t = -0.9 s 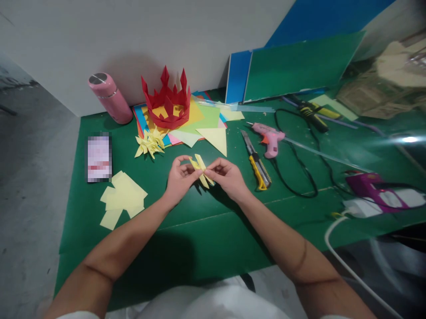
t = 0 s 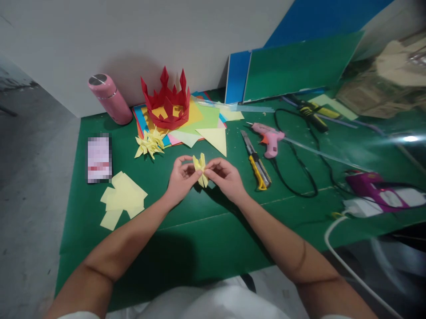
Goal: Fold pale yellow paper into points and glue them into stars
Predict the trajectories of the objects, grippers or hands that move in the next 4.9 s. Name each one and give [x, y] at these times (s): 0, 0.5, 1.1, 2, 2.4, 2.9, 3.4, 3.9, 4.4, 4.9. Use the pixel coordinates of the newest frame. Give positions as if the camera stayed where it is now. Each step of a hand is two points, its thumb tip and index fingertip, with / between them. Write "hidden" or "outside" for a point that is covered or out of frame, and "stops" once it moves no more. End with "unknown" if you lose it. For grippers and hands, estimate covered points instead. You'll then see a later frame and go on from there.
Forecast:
left hand: [205, 171]/[191, 160] [204, 172]/[190, 161] [205, 174]/[196, 166] [205, 176]/[198, 165] [205, 176]/[200, 166] [203, 175]/[200, 167] [203, 174]/[200, 166] [204, 171]/[198, 164] [205, 172]/[198, 167] [201, 169]/[201, 167]

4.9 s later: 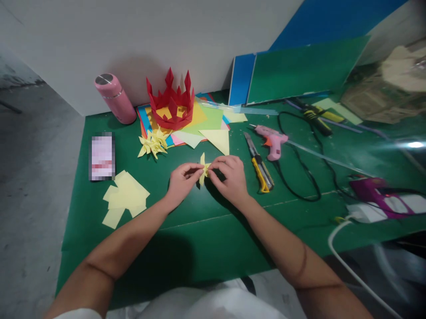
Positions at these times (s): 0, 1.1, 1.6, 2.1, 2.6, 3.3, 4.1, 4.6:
folded pale yellow paper star piece: [204, 169] [203, 170] [203, 171] [202, 176] stops
left hand: [204, 170]/[204, 168] [201, 171]/[202, 171] [200, 172]/[203, 172] [198, 172]/[199, 175] [201, 182]/[201, 173] [198, 175]/[197, 174] [200, 178]/[199, 179] [199, 178]/[198, 180]
right hand: [209, 170]/[209, 170] [209, 171]/[209, 172] [209, 170]/[209, 171] [208, 172]/[206, 174] [208, 172]/[206, 174] [207, 173]/[206, 174] [206, 177]/[205, 180] [205, 177]/[205, 180]

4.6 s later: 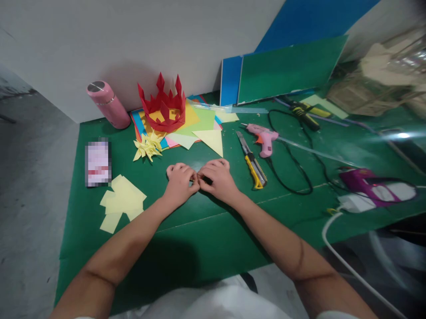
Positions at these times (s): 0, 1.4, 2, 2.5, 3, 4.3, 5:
folded pale yellow paper star piece: [198, 178] [175, 152] [167, 152] stops
creased pale yellow paper sheet: [212, 140] [212, 140] [206, 138] [189, 160] [188, 167] [198, 166] [202, 159]
left hand: [195, 179]/[194, 181] [170, 156]/[171, 155] [191, 165]/[193, 156] [191, 165]/[186, 153] [187, 161]/[188, 156] [194, 170]/[193, 165] [199, 171]/[196, 169]
right hand: [200, 178]/[201, 180] [212, 160]/[210, 151] [213, 160]/[208, 147] [202, 178]/[194, 179] [206, 173]/[194, 177] [202, 170]/[205, 174] [210, 165]/[208, 164]

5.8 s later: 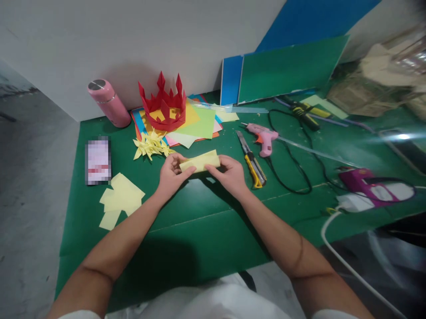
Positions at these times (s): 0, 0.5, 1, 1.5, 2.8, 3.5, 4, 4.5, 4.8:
creased pale yellow paper sheet: [200, 163] [198, 168] [199, 173] [199, 174] [196, 173] stops
left hand: [195, 168]/[187, 159] [195, 168]/[194, 167] [198, 171]/[198, 166] [198, 170]/[199, 165] [193, 172]/[195, 168] [192, 173]/[195, 171] [193, 174]/[192, 170] [192, 173]/[193, 172] [192, 173]/[195, 173]
right hand: [206, 166]/[211, 171] [202, 168]/[208, 167] [205, 166]/[208, 167] [206, 165]/[208, 167] [203, 166]/[202, 166] [199, 172]/[193, 171] stops

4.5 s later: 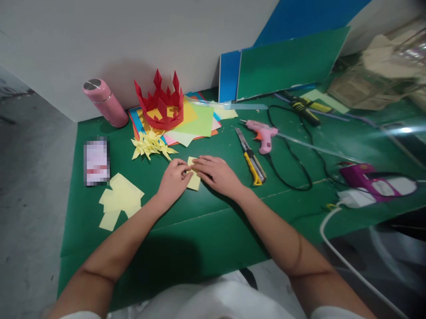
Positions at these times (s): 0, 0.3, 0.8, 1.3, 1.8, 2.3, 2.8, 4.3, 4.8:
creased pale yellow paper sheet: [194, 174] [194, 174] [193, 173] [193, 174] [194, 173] [194, 173] [196, 172] [195, 163] [196, 164]
left hand: [191, 172]/[192, 171] [191, 172]/[194, 172] [190, 173]/[188, 168] [190, 173]/[191, 172] [190, 173]/[191, 172] [190, 173]/[192, 173] [193, 167]/[196, 165] [189, 172]/[194, 173] [197, 177]/[196, 180]
right hand: [198, 172]/[190, 169] [198, 171]/[191, 167] [199, 170]/[193, 166] [199, 171]/[192, 168] [195, 188]/[192, 157] [205, 157]/[206, 145] [204, 165]/[198, 154] [207, 173]/[201, 173] [208, 176]/[204, 178]

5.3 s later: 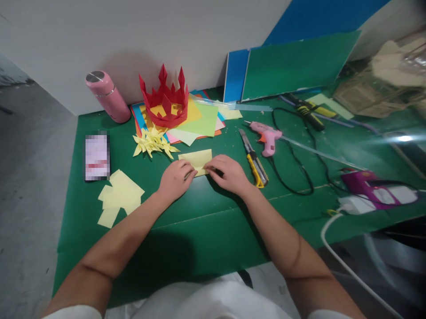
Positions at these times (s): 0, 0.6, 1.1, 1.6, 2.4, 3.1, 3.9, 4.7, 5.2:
left hand: [197, 171]/[194, 174] [192, 166]/[193, 170] [190, 166]/[192, 169] [189, 167]/[192, 171] [195, 170]/[198, 171] [189, 169]/[199, 171] [187, 170]/[198, 170] [193, 172]/[199, 170] [182, 173]/[197, 169]
right hand: [208, 169]/[205, 170] [207, 169]/[204, 171] [206, 168]/[203, 168] [206, 167]/[204, 168] [207, 168]/[212, 163] [210, 167]/[211, 168] [203, 178]/[188, 176] [218, 164]/[205, 165] [215, 168]/[206, 176]

